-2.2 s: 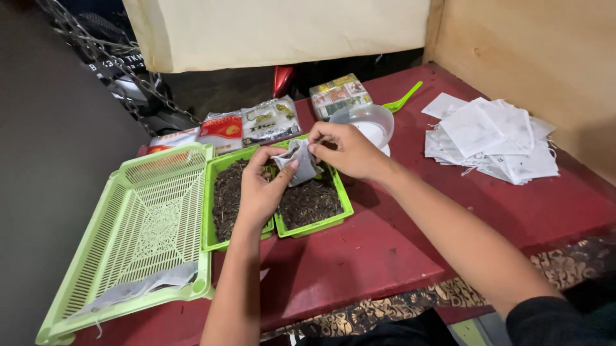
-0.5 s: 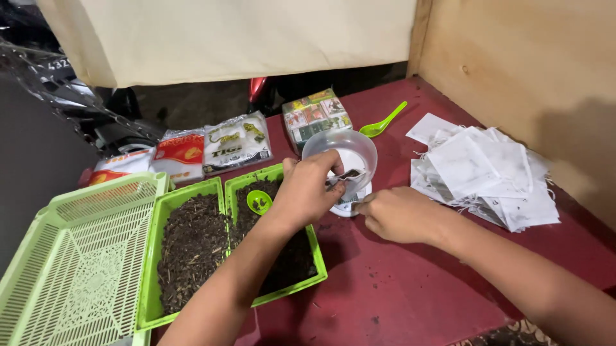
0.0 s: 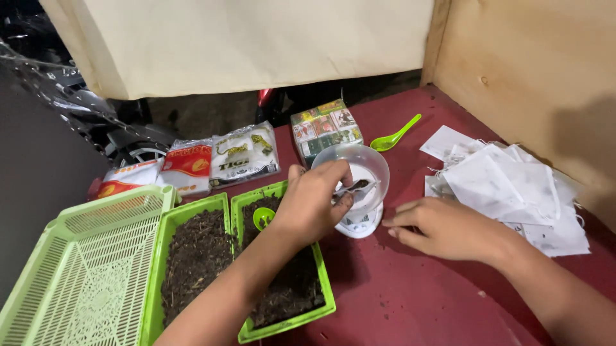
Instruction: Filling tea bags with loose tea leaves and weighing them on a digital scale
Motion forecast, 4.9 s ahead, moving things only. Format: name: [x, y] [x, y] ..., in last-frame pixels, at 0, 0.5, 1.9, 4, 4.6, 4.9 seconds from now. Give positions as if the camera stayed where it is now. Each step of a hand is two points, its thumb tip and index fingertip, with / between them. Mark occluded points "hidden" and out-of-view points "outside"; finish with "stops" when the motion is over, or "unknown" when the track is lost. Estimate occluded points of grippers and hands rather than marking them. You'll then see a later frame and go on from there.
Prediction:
white drawstring tea bag: [354, 188] [356, 191] [355, 209] outside outside outside
left hand: [349, 201]/[346, 187] [344, 212]/[345, 204] [358, 230]/[357, 208] outside outside/[125, 343] [194, 315]/[193, 301]
right hand: [394, 232]/[392, 237] [387, 252]/[380, 246] [384, 258]/[374, 250] [410, 237]/[398, 231] [368, 246]/[357, 238] [315, 253]/[311, 245]

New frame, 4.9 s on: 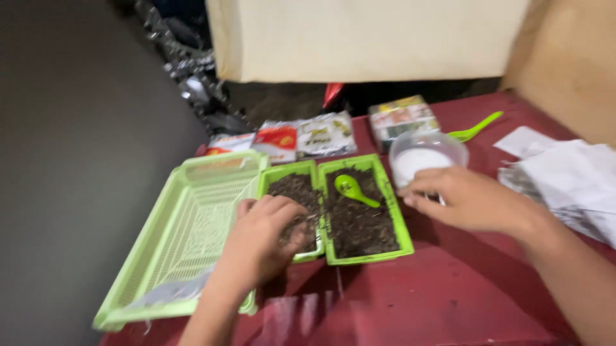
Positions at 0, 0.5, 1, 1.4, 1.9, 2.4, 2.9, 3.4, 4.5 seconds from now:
white drawstring tea bag: [577, 178] [577, 178] [570, 159] [523, 188] [368, 186] [353, 189] [352, 196] [356, 202] [324, 180]
left hand: [305, 233]/[305, 223] [471, 211]/[482, 183] [531, 217]/[537, 201] [477, 223]/[490, 177] [347, 198]/[354, 190] [338, 197]/[336, 197] [338, 211]/[345, 181] [343, 207]/[350, 186] [322, 194]/[318, 174]
right hand: [406, 203]/[399, 200] [564, 213]/[551, 188] [577, 192]/[578, 189] [506, 190]/[503, 189] [398, 180]/[393, 170] [382, 198]/[361, 200] [375, 215]/[349, 201] [367, 226]/[344, 212] [376, 182]/[371, 186]

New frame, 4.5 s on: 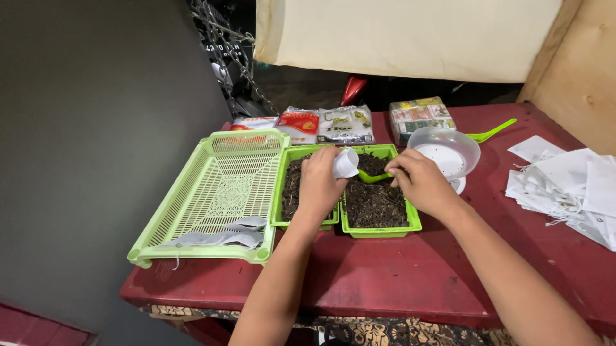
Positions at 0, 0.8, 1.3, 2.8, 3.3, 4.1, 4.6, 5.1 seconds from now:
white drawstring tea bag: [345, 163] [343, 166] [341, 166] [351, 180] [345, 181] [352, 187] [357, 191] [357, 188]
green plastic spoon: [373, 177] [390, 175] [381, 201] [385, 184] [385, 178] [381, 177] [376, 182] [379, 177]
left hand: [341, 178]/[340, 157] [339, 179]/[340, 161] [339, 179]/[338, 161] [356, 199]/[355, 171] [344, 192]/[349, 174] [347, 198]/[352, 177] [363, 206]/[363, 188] [371, 208]/[366, 185]
right hand: [394, 171]/[388, 174] [415, 147]/[411, 139] [385, 175]/[375, 166] [396, 177]/[390, 176] [405, 171]/[397, 171] [398, 173]/[389, 165] [383, 173]/[379, 174] [396, 154]/[397, 165]

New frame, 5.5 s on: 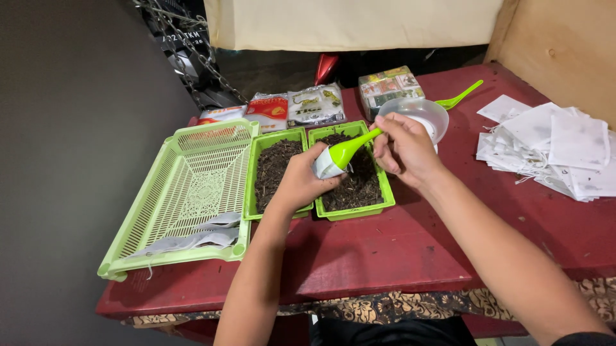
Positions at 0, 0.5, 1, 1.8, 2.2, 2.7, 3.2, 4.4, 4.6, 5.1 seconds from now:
white drawstring tea bag: [327, 165] [316, 155] [299, 145] [308, 148] [310, 152] [314, 160] [320, 160] [316, 154] [327, 161] [342, 158]
green plastic spoon: [352, 146] [369, 130] [351, 139] [351, 146] [360, 150] [358, 147] [343, 147] [345, 160] [345, 160] hidden
left hand: [341, 180]/[335, 158] [323, 165]/[318, 147] [319, 147]/[312, 136] [327, 152]/[322, 144] [321, 160]/[313, 146] [319, 175]/[313, 152] [330, 172]/[321, 149] [327, 150]/[329, 143] [326, 148]/[342, 138] [333, 160]/[336, 146]
right hand: [379, 117]/[374, 125] [392, 107]/[391, 113] [365, 134]/[359, 126] [365, 144]/[359, 143] [369, 140]/[361, 143] [382, 124]/[376, 125] [352, 142]/[342, 137] [364, 150]/[360, 149] [349, 160]/[344, 147] [353, 147]/[352, 143]

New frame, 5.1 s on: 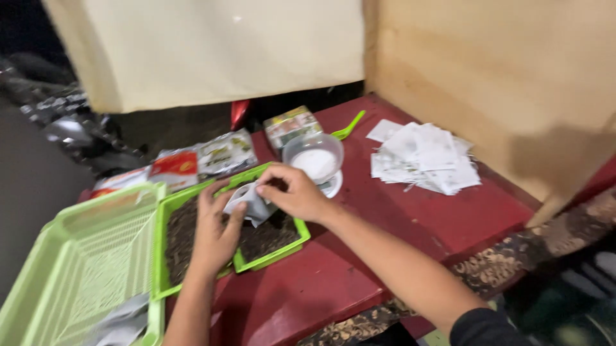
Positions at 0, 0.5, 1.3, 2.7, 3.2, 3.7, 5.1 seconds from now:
white drawstring tea bag: [250, 203] [238, 213] [227, 211] [227, 210] [228, 211] [228, 211] [240, 220]
green plastic spoon: hidden hidden [253, 197] [261, 207] [273, 207] [274, 218] [271, 226]
left hand: [242, 206]/[243, 192] [265, 223]/[255, 199] [254, 219]/[241, 207] [242, 215]/[229, 206] [242, 216]/[229, 207] [242, 215]/[230, 207] [230, 202]/[247, 180]
right hand: [258, 190]/[256, 187] [252, 201]/[248, 199] [274, 207]/[270, 207] [269, 189]/[269, 192] [273, 178]/[273, 176] [268, 181]/[271, 190] [252, 202]/[248, 203]

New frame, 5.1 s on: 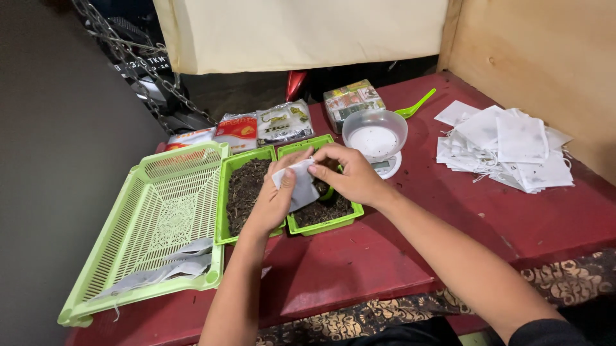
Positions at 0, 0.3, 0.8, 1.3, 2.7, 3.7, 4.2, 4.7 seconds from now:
white drawstring tea bag: [298, 185] [305, 176] [301, 175] [301, 168] [302, 148] [299, 156] [298, 156] [293, 154]
left hand: [292, 165]/[309, 146] [308, 178]/[305, 173] [299, 170]/[296, 178] [304, 168]/[300, 165] [307, 168]/[304, 163] [303, 167]/[299, 156] [304, 166]/[298, 157] [298, 162]/[294, 157]
right hand: [311, 168]/[307, 169] [317, 160]/[315, 160] [310, 180]/[308, 167] [308, 178]/[306, 170] [310, 170]/[308, 162] [310, 180]/[308, 167] [402, 165]/[390, 167] [402, 170]/[392, 171]

